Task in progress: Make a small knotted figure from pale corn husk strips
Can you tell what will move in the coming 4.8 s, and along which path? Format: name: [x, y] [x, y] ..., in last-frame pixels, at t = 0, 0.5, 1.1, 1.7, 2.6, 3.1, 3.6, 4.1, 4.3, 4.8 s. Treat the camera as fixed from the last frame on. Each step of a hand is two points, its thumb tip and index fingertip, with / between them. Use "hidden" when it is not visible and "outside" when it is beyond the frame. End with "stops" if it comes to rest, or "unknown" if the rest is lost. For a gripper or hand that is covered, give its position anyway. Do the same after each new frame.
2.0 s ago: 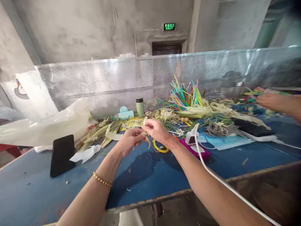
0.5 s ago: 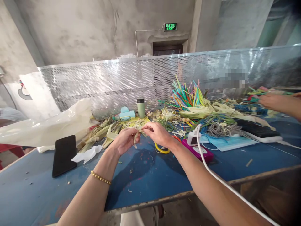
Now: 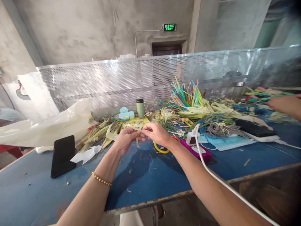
left hand: [144, 132]/[144, 134] [143, 136]/[144, 136] [145, 131]/[144, 133] [144, 127]/[146, 133] [145, 127]/[147, 134] [148, 132]/[145, 137] [147, 133]/[145, 137] [147, 134]/[145, 141] [149, 134]/[144, 141] [151, 137]/[146, 144]
right hand: [142, 131]/[144, 135] [144, 131]/[145, 134] [144, 129]/[145, 132] [142, 125]/[147, 129] [143, 125]/[146, 129] [145, 126]/[149, 131] [147, 124]/[152, 130] [142, 128]/[144, 132] [143, 129]/[145, 132] [144, 129]/[147, 133]

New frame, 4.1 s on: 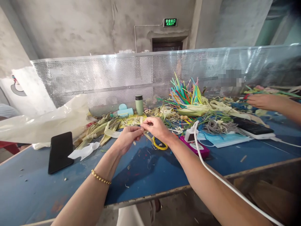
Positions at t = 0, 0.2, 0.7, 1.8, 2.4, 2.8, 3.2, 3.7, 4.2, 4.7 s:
pale knotted corn husk strips: [142, 128] [142, 128] [143, 129] [137, 125] [136, 125] [135, 125] [136, 125] [134, 125] [141, 127] [140, 126]
left hand: [146, 131]/[143, 137] [147, 131]/[142, 138] [149, 134]/[144, 141] [142, 127]/[141, 126] [140, 127]/[138, 125] [139, 126]/[137, 125] [140, 124]/[139, 125] [138, 125]/[137, 127] [145, 130]/[144, 130] [144, 129]/[144, 134]
right hand: [141, 125]/[143, 129] [141, 126]/[144, 129] [142, 126]/[145, 130] [138, 130]/[143, 135] [139, 131]/[143, 135] [139, 131]/[144, 136] [138, 130]/[143, 136] [137, 132]/[142, 137] [142, 123]/[145, 127] [141, 125]/[145, 129]

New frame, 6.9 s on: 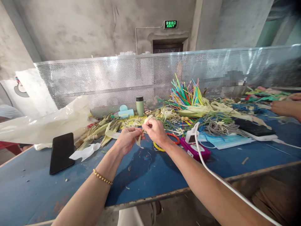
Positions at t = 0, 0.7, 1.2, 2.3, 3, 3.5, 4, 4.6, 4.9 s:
pale knotted corn husk strips: [142, 130] [140, 128] [139, 128] [142, 128] [141, 130] [137, 125] [139, 128] stops
left hand: [145, 131]/[143, 133] [142, 130]/[141, 129] [145, 131]/[142, 131] [145, 131]/[145, 133] [146, 133]/[145, 136] [139, 127]/[138, 126] [144, 130]/[142, 132] [143, 129]/[142, 131] [144, 130]/[144, 130]

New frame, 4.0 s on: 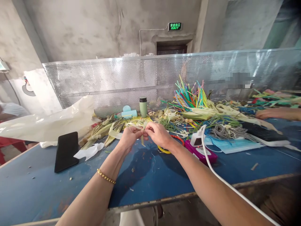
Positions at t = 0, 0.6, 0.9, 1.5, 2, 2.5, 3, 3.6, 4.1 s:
right hand: [147, 130]/[147, 133] [147, 130]/[147, 132] [146, 128]/[148, 130] [148, 127]/[149, 129] [147, 125]/[149, 127] [143, 128]/[149, 130] [145, 122]/[148, 128] [146, 128]/[144, 128] [145, 129]/[149, 132]

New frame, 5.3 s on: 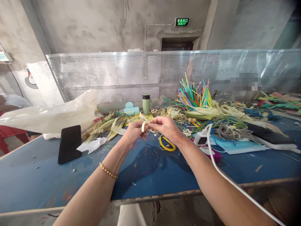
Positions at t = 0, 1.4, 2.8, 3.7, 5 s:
pale knotted corn husk strips: [146, 124] [148, 127] [151, 128] [152, 128] [149, 124]
right hand: [148, 125]/[149, 125] [149, 126]/[148, 125] [149, 127]/[154, 129] [151, 125]/[155, 129] [153, 124]/[154, 127]

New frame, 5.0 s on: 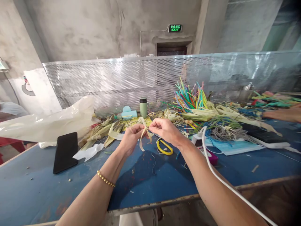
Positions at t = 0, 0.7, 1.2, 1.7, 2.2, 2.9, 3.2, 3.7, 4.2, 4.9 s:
left hand: [150, 129]/[148, 132] [151, 131]/[150, 133] [149, 131]/[148, 131] [147, 128]/[146, 129] [145, 126]/[145, 126] [148, 128]/[147, 128] [148, 128]/[147, 128] [147, 127]/[148, 130] [146, 128]/[145, 129] [152, 135]/[151, 137]
right hand: [149, 129]/[151, 131] [149, 128]/[149, 131] [153, 120]/[154, 120] [144, 128]/[150, 135] [144, 124]/[151, 134] [147, 128]/[149, 129] [147, 127]/[149, 129] [148, 125]/[150, 128] [147, 127]/[149, 130] [153, 122]/[152, 125]

